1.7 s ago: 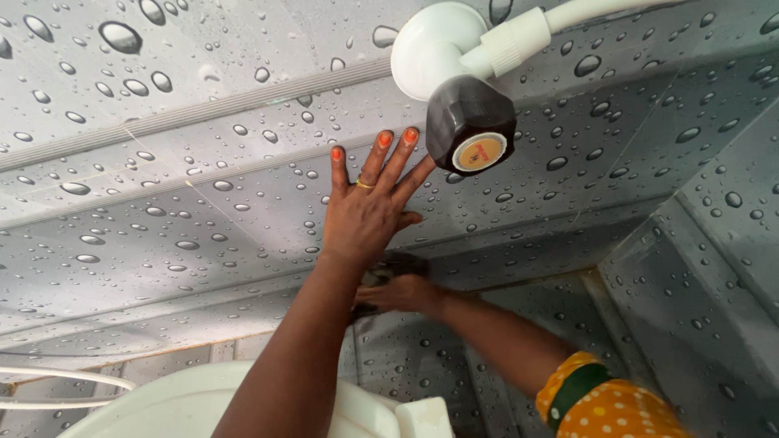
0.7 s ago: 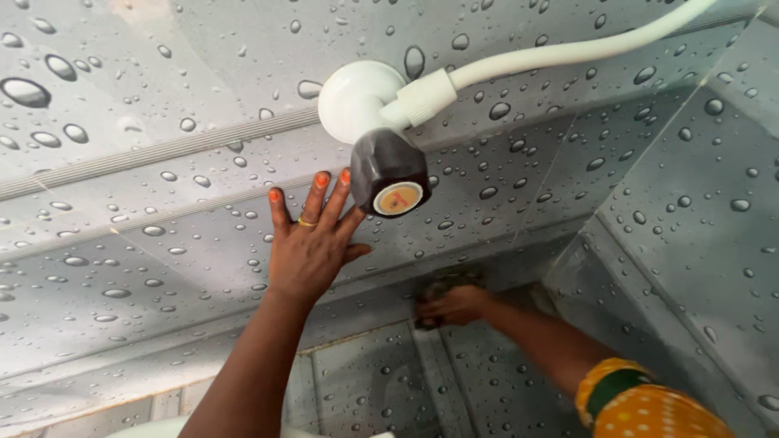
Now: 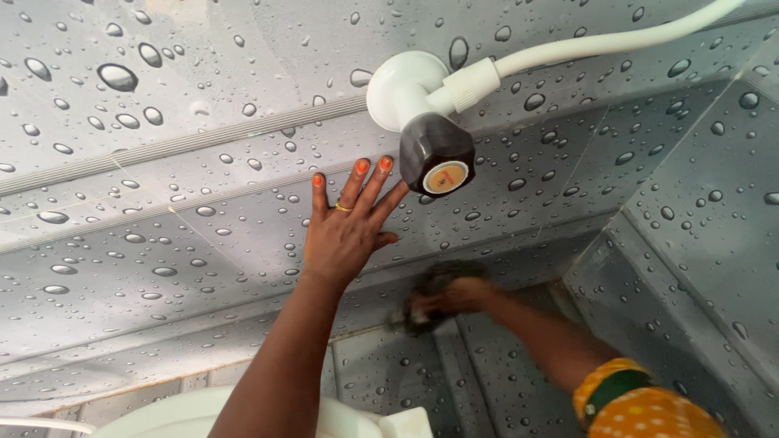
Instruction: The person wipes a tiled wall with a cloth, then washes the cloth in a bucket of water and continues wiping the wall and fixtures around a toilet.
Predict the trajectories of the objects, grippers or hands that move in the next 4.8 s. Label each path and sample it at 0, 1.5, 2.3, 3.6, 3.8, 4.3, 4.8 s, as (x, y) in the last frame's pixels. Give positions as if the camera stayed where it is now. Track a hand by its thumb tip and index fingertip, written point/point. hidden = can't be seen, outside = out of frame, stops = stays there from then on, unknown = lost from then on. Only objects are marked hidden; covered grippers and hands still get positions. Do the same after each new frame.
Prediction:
dark green checked cloth: (438, 290) (485, 276) (441, 268) (336, 282) (362, 300) (403, 298) (349, 249)
left hand: (395, 240)/(407, 183) (396, 246)/(411, 186) (388, 246)/(414, 185) (254, 290)/(224, 269) (262, 277)/(222, 260) (272, 263)/(232, 258) (240, 257)/(231, 258)
right hand: (444, 304)/(421, 308) (490, 296)/(479, 290) (442, 288)/(427, 277) (334, 314)/(310, 306) (362, 321)/(343, 313) (398, 323)/(390, 312) (347, 286)/(342, 280)

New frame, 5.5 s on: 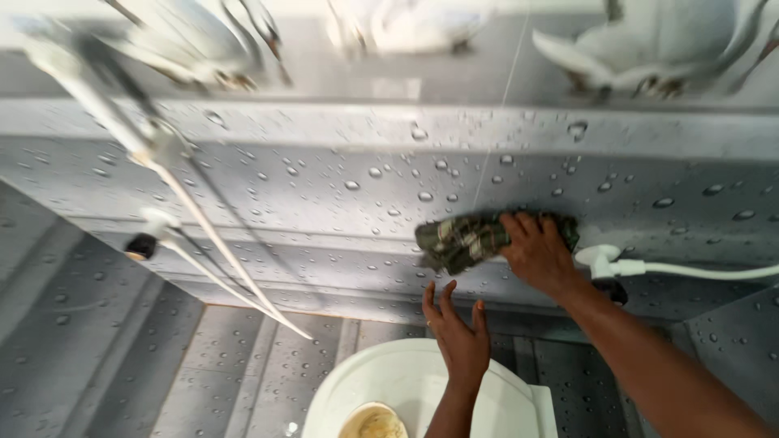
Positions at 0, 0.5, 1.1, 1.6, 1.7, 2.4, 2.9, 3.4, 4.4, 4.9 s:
dark green checked cloth: (481, 240) (480, 240) outside outside outside hidden hidden hidden hidden hidden
left hand: (477, 301)/(453, 283) (399, 269)/(380, 244) (324, 404)/(325, 346) outside outside unknown
right hand: (509, 252)/(514, 255) (470, 296)/(456, 280) outside outside outside unknown

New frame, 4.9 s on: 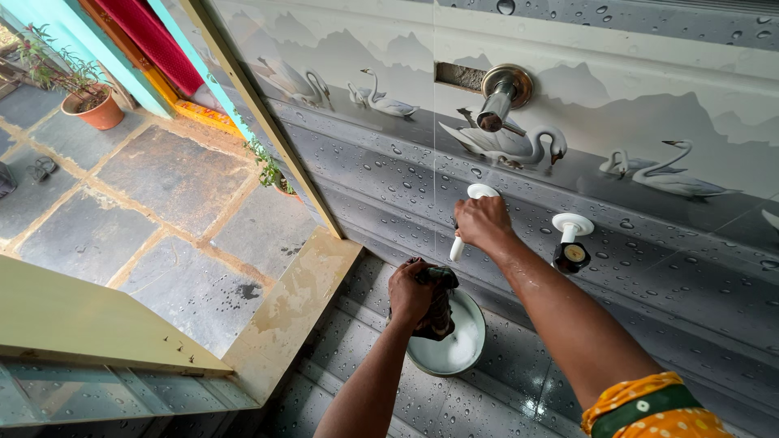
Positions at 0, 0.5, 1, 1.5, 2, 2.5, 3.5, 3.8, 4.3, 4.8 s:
dark green checked cloth: (436, 301) (436, 304) (446, 313) (453, 282) (445, 270) (455, 256) (464, 256) (466, 256) (474, 207) hidden
left hand: (435, 283)/(434, 265) (436, 283)/(432, 265) (452, 298)/(447, 278) (424, 275)/(421, 268) (442, 275)/(445, 270) (428, 259)/(429, 239) (449, 243)/(452, 225) stops
right hand: (458, 231)/(470, 218) (475, 229)/(472, 200) (460, 296)/(452, 277) (493, 280)/(492, 267) (448, 284)/(447, 273) (457, 261)/(461, 257) (458, 295)/(462, 295) (469, 251)/(470, 248) (492, 203)/(492, 200) (457, 293)/(460, 293)

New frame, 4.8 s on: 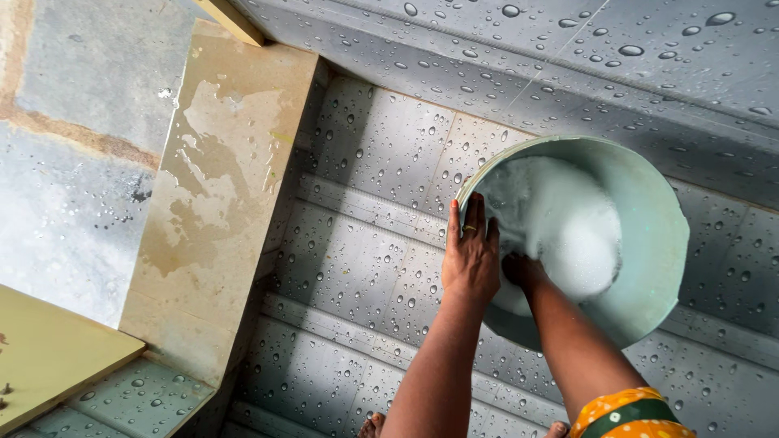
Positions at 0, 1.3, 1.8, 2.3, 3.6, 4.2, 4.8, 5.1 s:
dark green checked cloth: hidden hidden (500, 300) (533, 345) hidden outside (617, 413) outside
left hand: (492, 255)/(489, 220) (480, 261)/(479, 227) (496, 294)/(487, 241) (488, 341)/(503, 375) unknown
right hand: (507, 277)/(510, 271) (497, 275)/(497, 275) (510, 311)/(508, 299) (557, 328)/(537, 329) unknown

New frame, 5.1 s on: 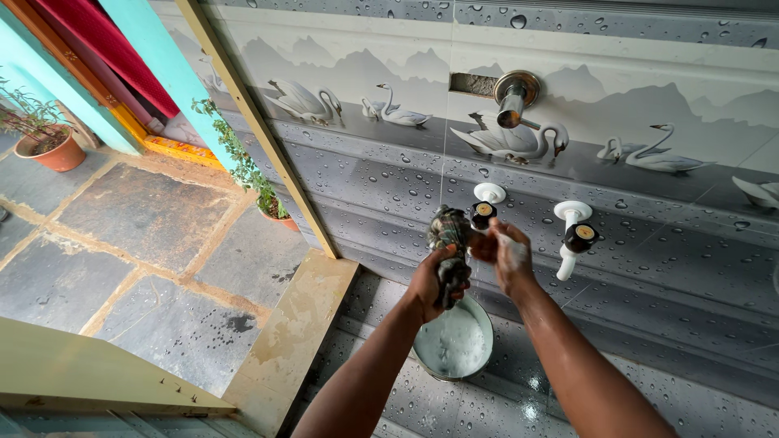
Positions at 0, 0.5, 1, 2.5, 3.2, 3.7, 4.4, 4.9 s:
dark green checked cloth: (450, 253) (479, 254) (485, 247) (437, 314) (481, 297) (457, 305) (439, 319) (473, 311)
left hand: (449, 251)/(465, 263) (440, 272)/(486, 286) (483, 300)/(465, 284) (430, 274)/(448, 288) (472, 275)/(488, 279) (485, 290)/(472, 290) (468, 290)/(458, 268) (472, 263)/(494, 290)
right hand: (492, 221)/(489, 235) (479, 241)/(456, 205) (446, 269)/(451, 273) (440, 274)/(451, 260) (478, 237)/(460, 207) (451, 247)/(453, 241) (426, 268)/(431, 222) (545, 208)/(478, 209)

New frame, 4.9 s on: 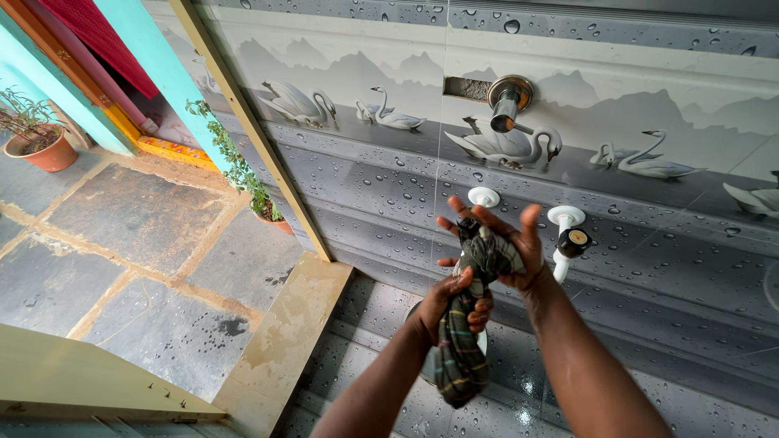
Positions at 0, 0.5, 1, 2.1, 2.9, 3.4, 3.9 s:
dark green checked cloth: (467, 310) (472, 325) (452, 336) (442, 327) (436, 365) (424, 348) (437, 318)
left hand: (467, 263)/(488, 290) (492, 286)/(493, 288) (477, 304)/(464, 305) (447, 280)/(454, 285) (469, 310)/(445, 297) (462, 303)/(446, 299) (459, 269)/(456, 254)
right hand: (537, 209)/(471, 210) (469, 241)/(460, 241) (436, 265)/(432, 266) (465, 248)/(450, 214) (428, 269)/(428, 270) (436, 259)/(443, 261) (466, 225)/(449, 204)

